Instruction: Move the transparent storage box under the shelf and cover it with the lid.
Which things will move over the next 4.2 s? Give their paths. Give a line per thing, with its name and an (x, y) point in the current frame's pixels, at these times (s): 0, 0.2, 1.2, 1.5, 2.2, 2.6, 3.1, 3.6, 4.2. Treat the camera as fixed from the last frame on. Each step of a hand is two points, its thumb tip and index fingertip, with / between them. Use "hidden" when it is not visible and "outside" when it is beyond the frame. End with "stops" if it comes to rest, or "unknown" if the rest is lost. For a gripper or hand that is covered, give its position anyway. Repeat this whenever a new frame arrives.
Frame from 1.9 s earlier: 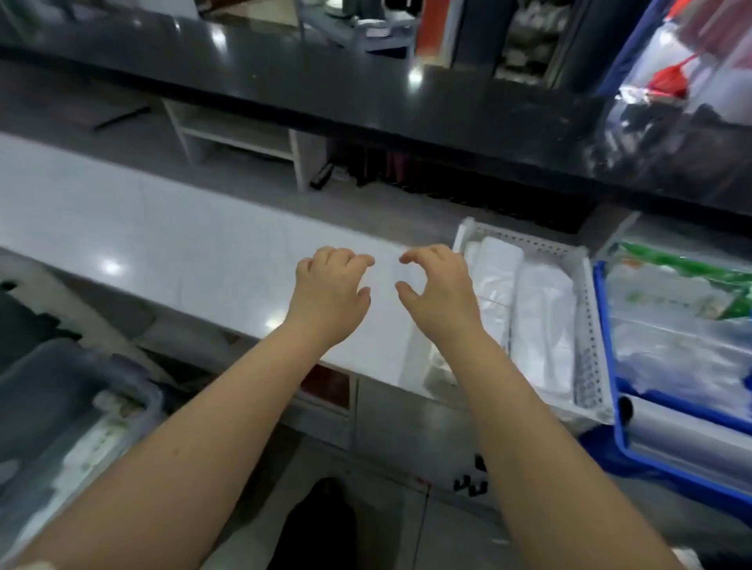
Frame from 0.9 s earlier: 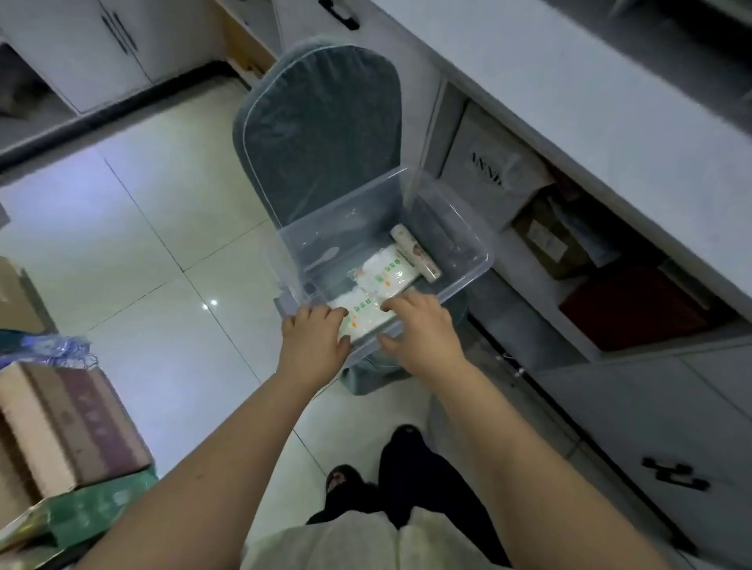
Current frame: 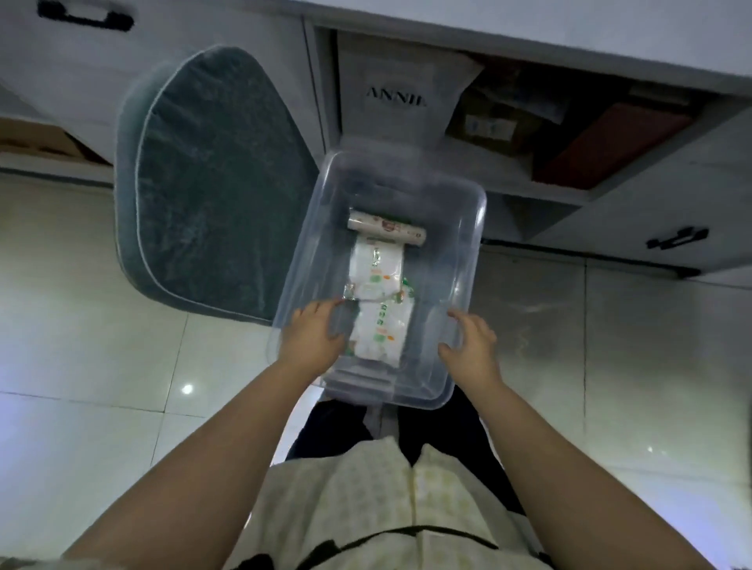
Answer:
transparent storage box: (382, 280) (377, 278) (692, 405) outside outside outside outside outside outside
left hand: (340, 335)/(337, 300) (291, 321)/(282, 283) (530, 375)/(568, 354) outside outside outside outside outside outside
right hand: (442, 346)/(449, 310) (425, 382)/(470, 335) (678, 568)/outside outside outside outside outside outside outside

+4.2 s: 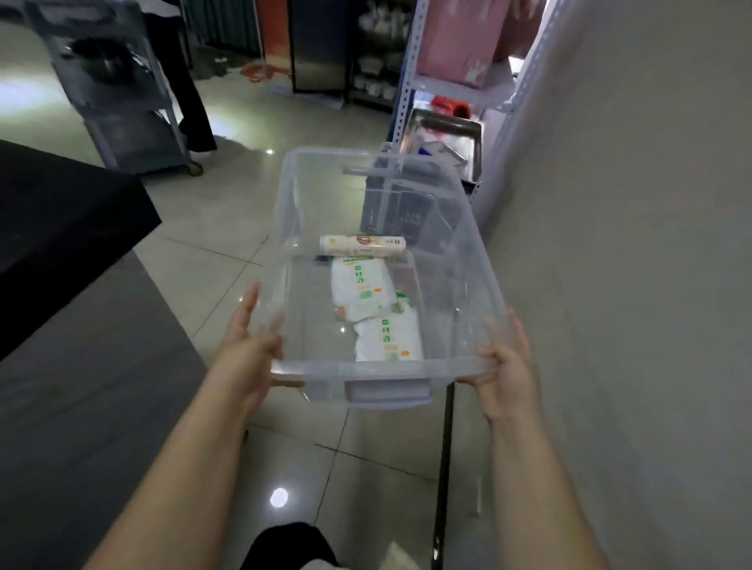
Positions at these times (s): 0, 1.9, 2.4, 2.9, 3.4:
transparent storage box: (378, 276) (317, 82) (355, 116) (381, 130) (388, 147)
left hand: (280, 348)/(262, 284) (276, 56)/(280, 44) (331, 76)/(341, 75) (362, 91)/(373, 93) (377, 111)/(387, 113)
right hand: (478, 352)/(498, 308) (325, 71)/(338, 80) (360, 107)/(367, 109) (364, 113)/(376, 120) (366, 129)/(378, 135)

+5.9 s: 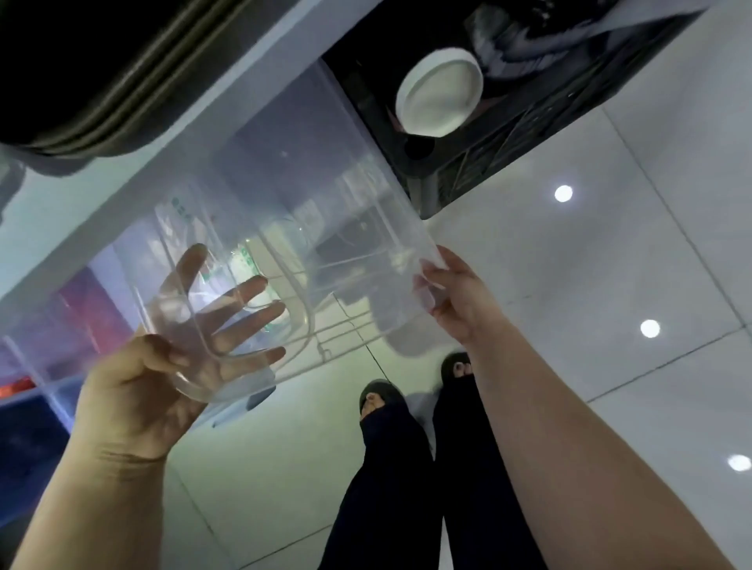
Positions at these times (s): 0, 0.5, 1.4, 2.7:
transparent plastic lid: (282, 241) (132, 363) outside outside
right hand: (421, 268)/(422, 249) (385, 331)/(411, 285) (273, 356)/(271, 348) (186, 390)/(147, 361)

